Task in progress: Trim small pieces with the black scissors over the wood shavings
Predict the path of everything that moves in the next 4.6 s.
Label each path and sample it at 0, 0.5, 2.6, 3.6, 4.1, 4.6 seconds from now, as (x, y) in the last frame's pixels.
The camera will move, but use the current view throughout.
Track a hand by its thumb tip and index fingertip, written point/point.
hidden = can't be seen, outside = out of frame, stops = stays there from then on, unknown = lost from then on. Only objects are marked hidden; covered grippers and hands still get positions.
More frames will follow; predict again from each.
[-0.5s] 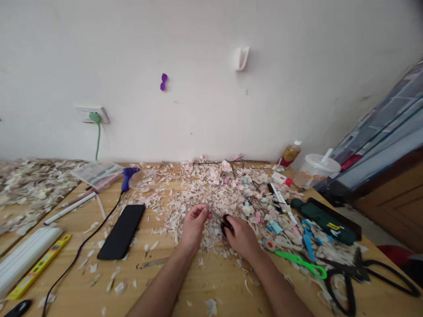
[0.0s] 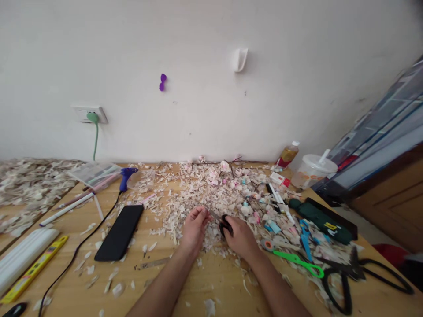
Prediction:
small black-handled scissors: (221, 223) (221, 223) (256, 292) (192, 202) (144, 161) (138, 170)
left hand: (206, 210)/(206, 211) (206, 210)/(206, 211) (188, 204)/(185, 211) (214, 289)/(223, 281) unknown
right hand: (226, 228)/(223, 223) (226, 228)/(223, 224) (240, 277)/(238, 267) (190, 204)/(190, 201) (146, 167)/(146, 168) (138, 175)/(136, 174)

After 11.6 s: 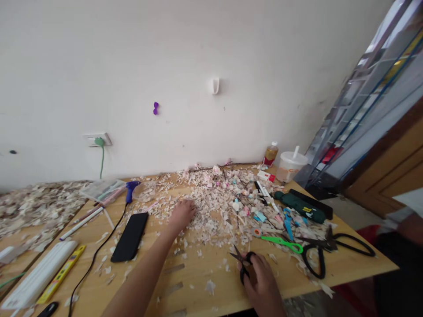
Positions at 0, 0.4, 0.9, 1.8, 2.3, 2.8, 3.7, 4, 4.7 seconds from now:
small black-handled scissors: (242, 262) (241, 262) (241, 261) (243, 261) (241, 256) (241, 261) (242, 262) (232, 247) (214, 218)
small pale shaving piece: hidden hidden hidden hidden hidden hidden hidden (190, 193) (199, 204)
left hand: (194, 209)/(194, 204) (191, 201)/(195, 190) (195, 195)/(200, 189) (190, 201)/(188, 198) (186, 198)/(189, 191) (188, 191)/(189, 187) (192, 189)/(195, 190) (190, 192)/(191, 193) (199, 205)/(199, 204)

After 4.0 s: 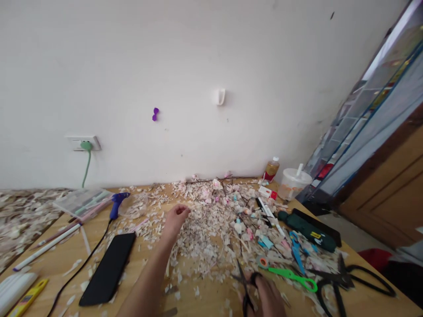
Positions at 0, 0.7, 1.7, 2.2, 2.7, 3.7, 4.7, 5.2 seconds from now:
small black-handled scissors: (237, 281) (215, 242) (225, 241) (225, 241) (223, 243) (223, 243) (223, 243) (239, 274)
small pale shaving piece: (188, 210) (199, 225) (213, 235) (217, 237) (216, 239) (217, 240) (215, 237) (199, 232)
left hand: (188, 208)/(189, 210) (199, 227)/(199, 224) (213, 236)/(213, 234) (216, 245)/(219, 234) (214, 241)/(215, 239) (217, 246)/(217, 238) (212, 240)/(214, 240) (199, 229)/(202, 229)

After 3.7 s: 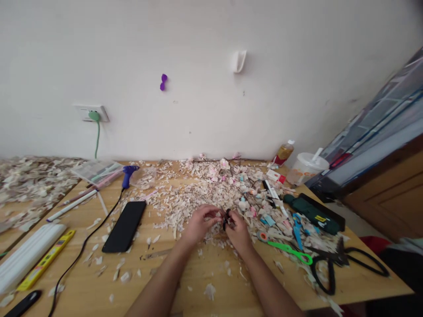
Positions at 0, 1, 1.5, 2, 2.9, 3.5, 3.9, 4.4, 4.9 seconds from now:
small black-handled scissors: (226, 217) (226, 218) (240, 244) (259, 263) (215, 217) (217, 217) stops
small pale shaving piece: (221, 215) (219, 212) (204, 206) (200, 203) (202, 204) (204, 203) (204, 203) (204, 206) (207, 206)
left hand: (221, 219)/(221, 213) (217, 214)/(218, 215) (204, 204)/(207, 204) (200, 202)/(200, 202) (203, 204)/(202, 202) (205, 204)/(203, 203) (204, 204)/(202, 201) (202, 204)/(201, 203) (208, 207)/(206, 204)
right hand: (225, 222)/(223, 215) (224, 221)/(222, 216) (242, 251)/(238, 245) (251, 262)/(250, 243) (218, 221)/(216, 216) (220, 221)/(217, 216) stops

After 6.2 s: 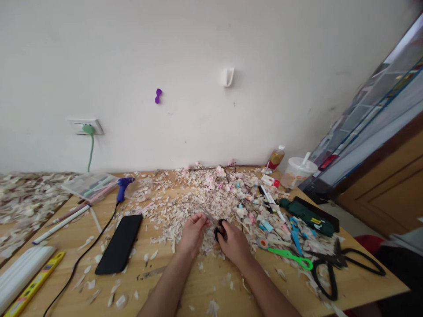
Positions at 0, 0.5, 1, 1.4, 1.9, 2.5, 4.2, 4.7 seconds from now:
small black-handled scissors: (217, 226) (288, 233) (301, 305) (240, 267) (244, 266) (249, 269) hidden hidden
right hand: (221, 232)/(220, 225) (282, 232)/(276, 228) (278, 303)/(278, 276) (243, 279)/(243, 254) (246, 275)/(246, 253) (253, 278)/(247, 260) unknown

